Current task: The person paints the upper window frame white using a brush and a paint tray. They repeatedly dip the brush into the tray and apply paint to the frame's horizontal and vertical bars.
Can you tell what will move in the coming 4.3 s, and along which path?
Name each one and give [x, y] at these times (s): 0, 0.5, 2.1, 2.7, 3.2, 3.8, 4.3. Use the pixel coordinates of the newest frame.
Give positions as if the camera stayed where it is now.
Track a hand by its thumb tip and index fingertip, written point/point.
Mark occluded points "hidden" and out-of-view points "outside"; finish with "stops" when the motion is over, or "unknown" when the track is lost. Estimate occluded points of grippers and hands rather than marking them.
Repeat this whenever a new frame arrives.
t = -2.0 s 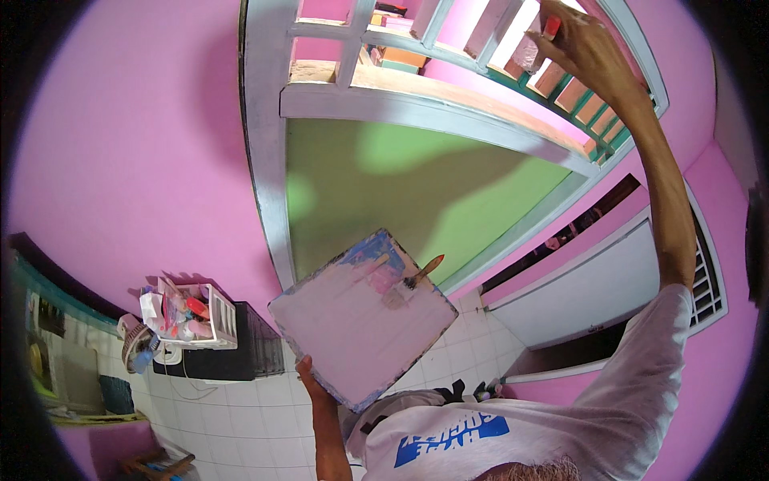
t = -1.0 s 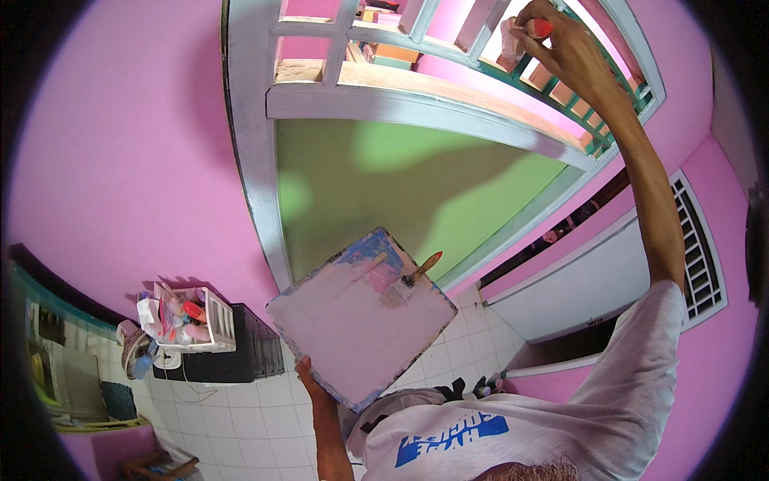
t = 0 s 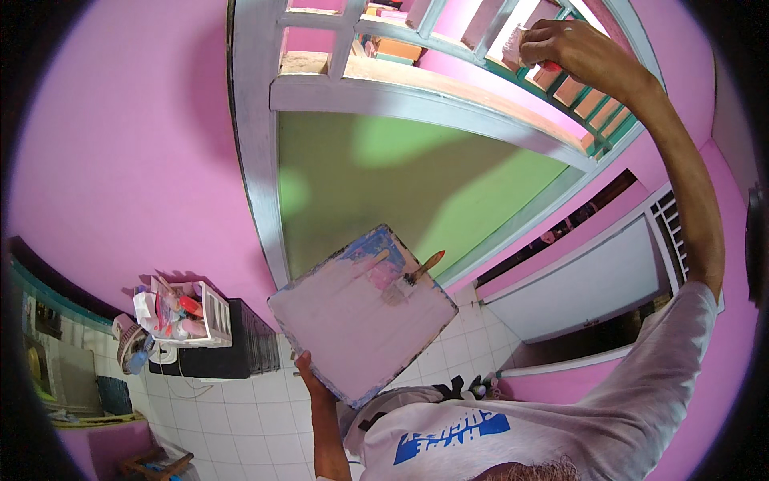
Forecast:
wide paintbrush with red-tipped handle: [529, 53] [524, 48] [523, 49] [530, 38] [538, 47] [553, 41] [549, 40]
right hand: [547, 59]/[531, 54] [529, 55]/[523, 51] [528, 51]/[535, 41] [531, 34]/[538, 30] [543, 43]/[554, 36] [554, 41]/[560, 30] [566, 62]/[545, 44]

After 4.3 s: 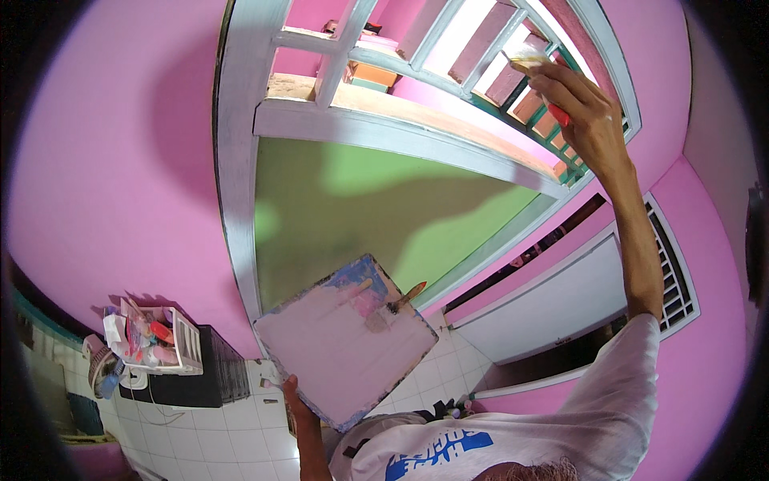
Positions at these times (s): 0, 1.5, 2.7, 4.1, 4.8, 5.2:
wide paintbrush with red-tipped handle: [537, 77] [540, 59] [529, 62] [525, 57] [534, 82] [553, 75]
right hand: [551, 98]/[534, 81] [544, 84]/[541, 67] [538, 98]/[520, 69] [523, 92]/[515, 69] [535, 116]/[528, 93] [550, 109]/[544, 86]

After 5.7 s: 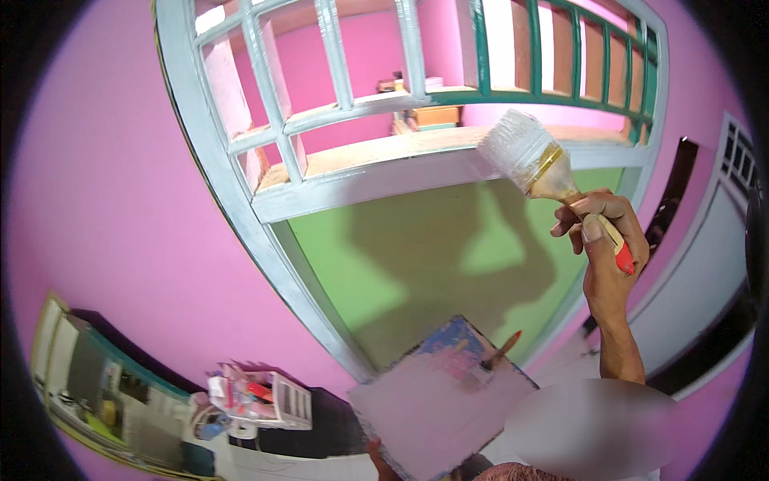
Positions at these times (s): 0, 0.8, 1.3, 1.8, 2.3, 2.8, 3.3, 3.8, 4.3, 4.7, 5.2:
wide paintbrush with red-tipped handle: [559, 184] [481, 35] [559, 278] [559, 343] [538, 344] [533, 330] [512, 338] [512, 343] [466, 358] [468, 357] [482, 367]
rectangular paint tray: [442, 399] [426, 398] [428, 402] [439, 400] [444, 396] [448, 391] [450, 392] [447, 392] [447, 394] [448, 395] [454, 386]
small paintbrush with orange-tipped handle: [501, 351] [485, 352] [487, 345] hidden hidden hidden hidden hidden [531, 340] stops
left hand: [379, 440]/[394, 427] [369, 446]/[372, 436] [360, 447]/[373, 432] [362, 440]/[382, 427] [371, 431]/[391, 415] [371, 422]/[391, 409] [382, 412]/[401, 403] [383, 410]/[402, 400] stops
right hand: [590, 214]/[577, 204] [490, 58]/[476, 29] [591, 278]/[577, 271] [597, 337]/[571, 330] [562, 352]/[553, 339] [557, 323]/[550, 315] [513, 338]/[511, 326] [519, 338]/[518, 329] [463, 357]/[464, 352] [466, 360]/[465, 354] [480, 364]/[482, 363]

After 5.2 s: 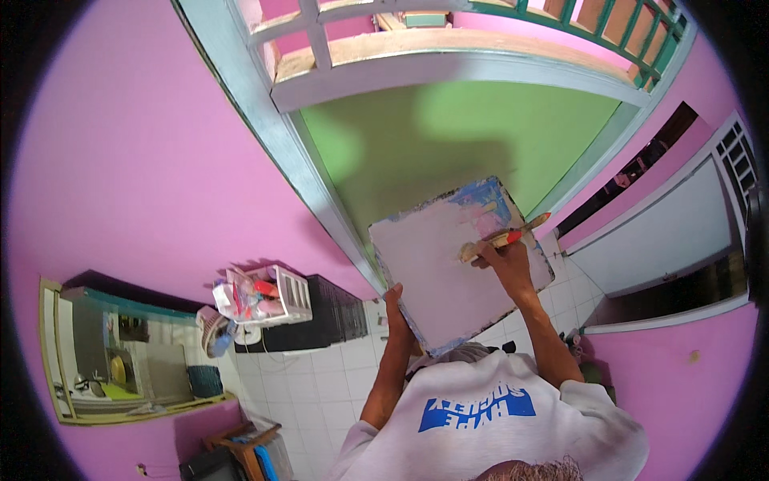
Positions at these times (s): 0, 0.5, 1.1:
wide paintbrush with red-tipped handle: [485, 247] [496, 259] [495, 257]
right hand: [485, 244]/[485, 244] [504, 257]/[496, 250] [505, 255]/[498, 251]

